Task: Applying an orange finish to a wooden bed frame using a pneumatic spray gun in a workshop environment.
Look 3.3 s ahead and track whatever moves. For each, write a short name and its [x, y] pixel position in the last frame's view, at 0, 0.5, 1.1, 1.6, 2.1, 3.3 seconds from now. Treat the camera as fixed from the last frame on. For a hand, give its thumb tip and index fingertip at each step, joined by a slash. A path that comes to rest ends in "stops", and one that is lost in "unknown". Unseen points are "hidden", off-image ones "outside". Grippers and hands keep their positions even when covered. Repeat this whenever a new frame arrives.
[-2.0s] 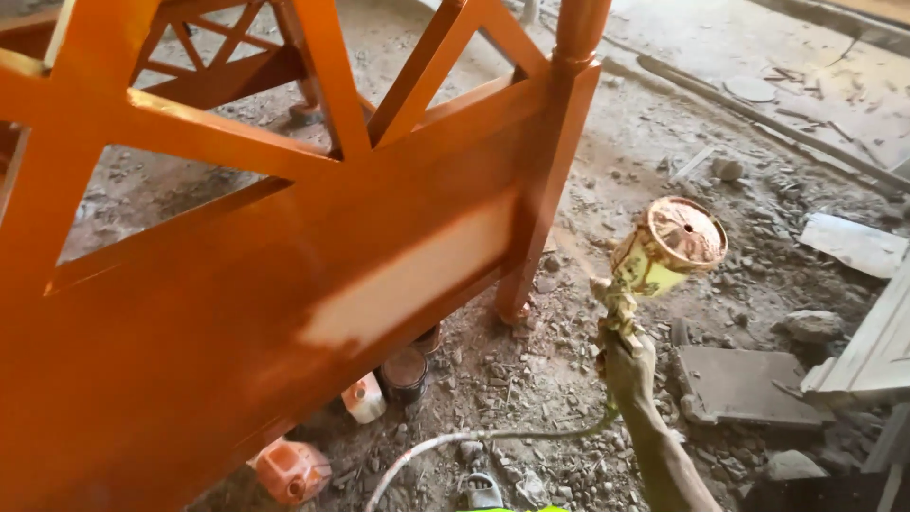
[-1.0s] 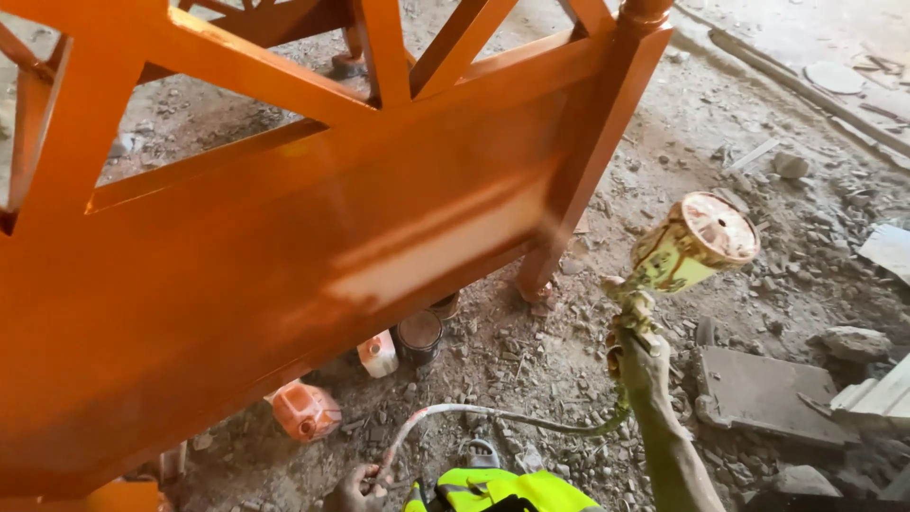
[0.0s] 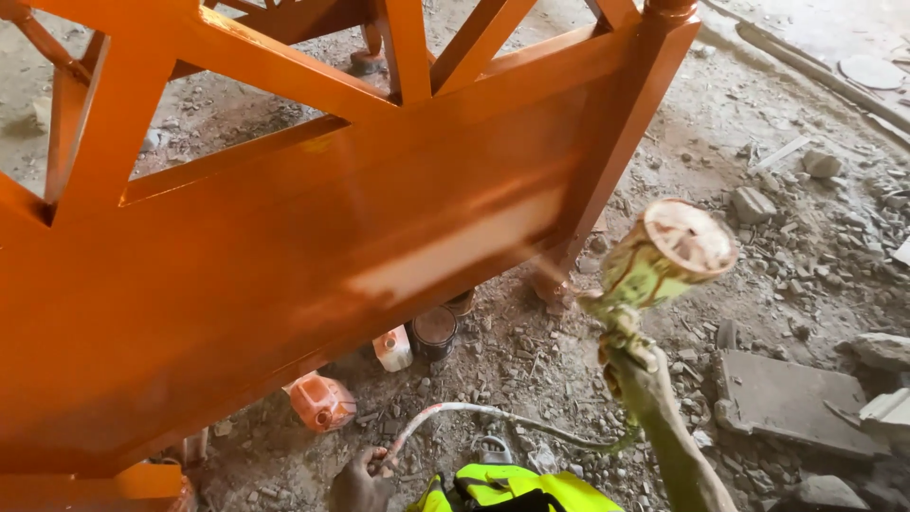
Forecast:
paint spray gun with cup: [640, 282] [648, 283] [661, 274] [651, 281] [707, 273] [568, 354]
paint-stained air hose: [481, 408] [480, 410] [487, 405] [486, 403] [487, 401] [434, 411]
left hand: [394, 459]/[389, 460] [398, 459]/[391, 455] [400, 456]/[393, 454] [402, 452]/[397, 451] [399, 451]/[394, 448] [369, 472]/[365, 469]
right hand: [611, 344]/[601, 358] [616, 351]/[607, 366] [621, 338]/[613, 347] [617, 349]/[609, 360] [657, 327]/[642, 338] [543, 381]/[542, 398]

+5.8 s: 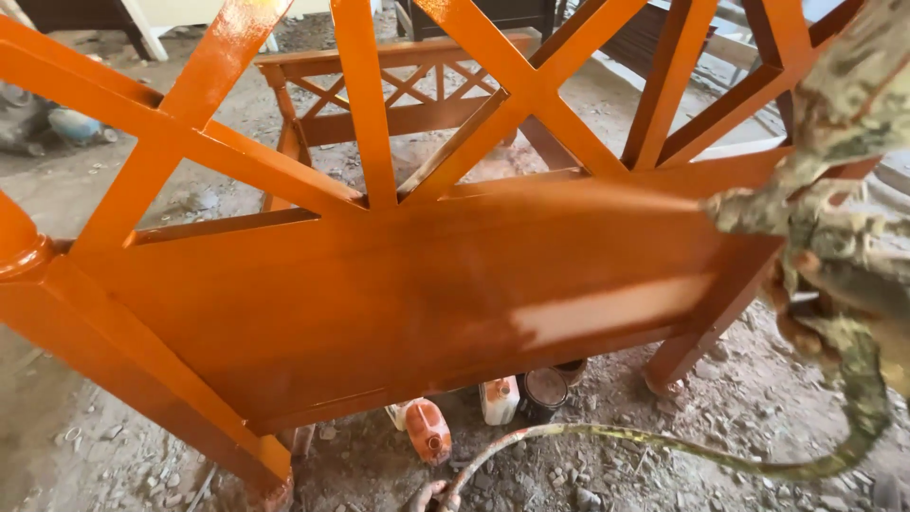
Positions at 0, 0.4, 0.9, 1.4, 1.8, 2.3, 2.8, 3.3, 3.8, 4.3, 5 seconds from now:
paint spray gun with cup: [832, 164] [715, 346] [762, 366] [469, 415] [578, 392] [458, 441] [576, 387] [503, 399] [455, 416] [636, 405] [695, 371]
paint-stained air hose: [597, 430] [567, 456] [525, 467] [417, 506] outside outside outside outside outside outside [559, 494]
left hand: [445, 481]/[456, 479] [461, 498]/[450, 491] outside/[462, 495] outside outside outside outside outside outside outside outside
right hand: [880, 322]/[848, 296] [704, 423]/[696, 429] [719, 425]/[717, 431] [470, 489]/[479, 509] [548, 471]/[540, 498] outside [546, 460]/[538, 487] [490, 480]/outside [460, 501]/outside [597, 481]/[589, 503] [673, 442]/[675, 459]

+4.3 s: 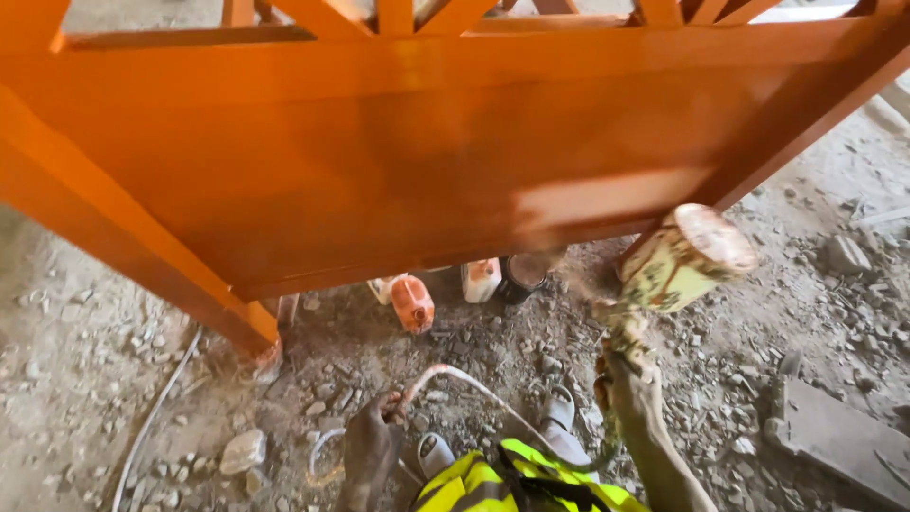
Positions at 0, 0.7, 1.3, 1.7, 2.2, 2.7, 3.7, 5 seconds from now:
paint spray gun with cup: [657, 284] [712, 259] [897, 241] [904, 235] [773, 254] [822, 239] [819, 240] [883, 231]
paint-stained air hose: [469, 380] [562, 363] [672, 336] [685, 343] [668, 337] [680, 338] [685, 343] [704, 333]
left hand: [397, 411]/[399, 399] [504, 393]/[501, 385] [601, 354]/[593, 343] [616, 366]/[605, 353] [612, 352]/[598, 337] [626, 351]/[614, 340] [625, 355]/[615, 344] [633, 345]/[623, 333]
right hand: [608, 350]/[597, 368] [679, 320]/[678, 335] [833, 289]/[823, 298] [844, 287]/[837, 300] [766, 311]/[759, 319] [791, 296]/[784, 310] [795, 295]/[790, 306] [829, 278]/[821, 290]

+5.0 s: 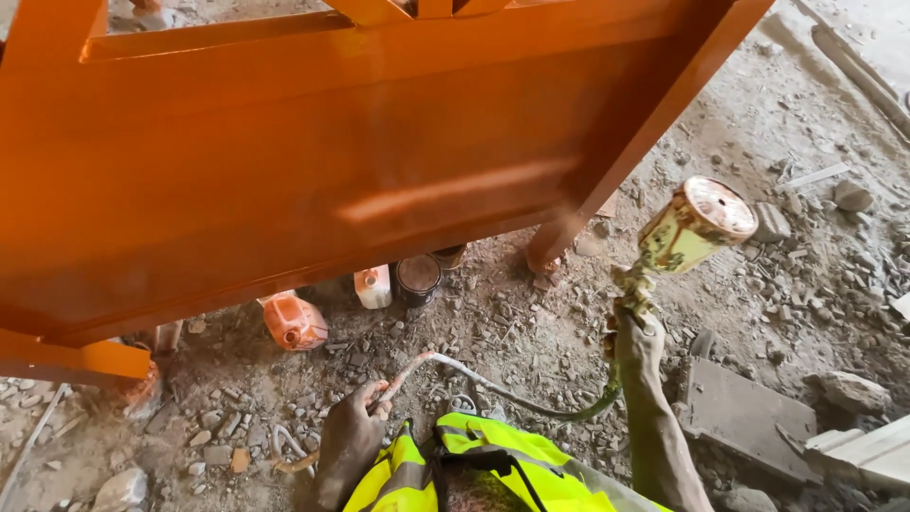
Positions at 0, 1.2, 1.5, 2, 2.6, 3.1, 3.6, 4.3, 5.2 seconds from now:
paint spray gun with cup: [668, 249] [504, 272] [544, 260] [633, 249] [649, 255] [533, 301] [613, 292] [510, 300] [589, 290]
paint-stained air hose: [476, 377] [426, 396] [434, 392] [471, 384] [473, 380] [439, 396] [457, 394] [426, 404] [443, 393]
left hand: [384, 403]/[385, 384] [360, 415]/[358, 396] [369, 412]/[364, 395] [384, 405]/[384, 388] [391, 403]/[391, 387] [379, 422]/[375, 397] [389, 417]/[384, 396] [375, 428]/[373, 405] [380, 411]/[381, 390]
right hand: [616, 304]/[611, 317] [499, 338]/[503, 339] [526, 328]/[527, 336] [588, 311]/[583, 326] [603, 315]/[597, 333] [528, 362]/[530, 362] [582, 342]/[575, 358] [508, 361]/[516, 373] [556, 350]/[549, 361]

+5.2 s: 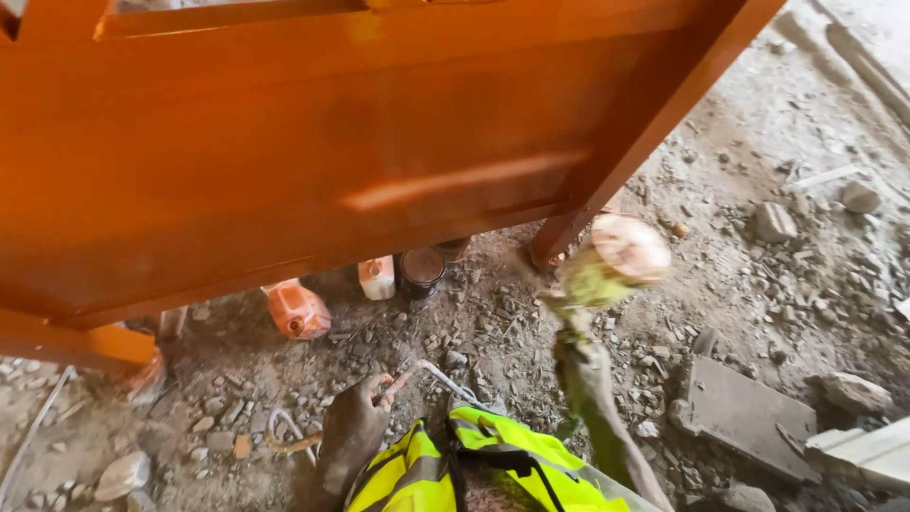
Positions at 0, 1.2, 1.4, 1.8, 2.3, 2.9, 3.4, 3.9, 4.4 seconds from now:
paint spray gun with cup: [597, 282] [616, 285] [670, 284] [709, 281] [584, 287] [600, 282] [707, 290] [559, 298] [620, 273]
paint-stained air hose: [448, 381] [468, 376] [483, 374] [491, 368] [461, 381] [463, 381] [495, 367] [446, 382] [462, 374]
left hand: [386, 397]/[386, 377] [403, 395]/[402, 374] [411, 395]/[407, 372] [414, 394]/[409, 369] [393, 405]/[395, 378] [395, 403]/[394, 381] [414, 394]/[409, 368] [388, 401]/[386, 378] [395, 400]/[396, 376]
right hand: [561, 341]/[555, 352] [579, 343]/[571, 355] [619, 335]/[606, 350] [644, 328]/[635, 341] [561, 349]/[555, 356] [565, 343]/[561, 352] [640, 334]/[630, 345] [538, 357]/[537, 368] [578, 332]/[572, 346]

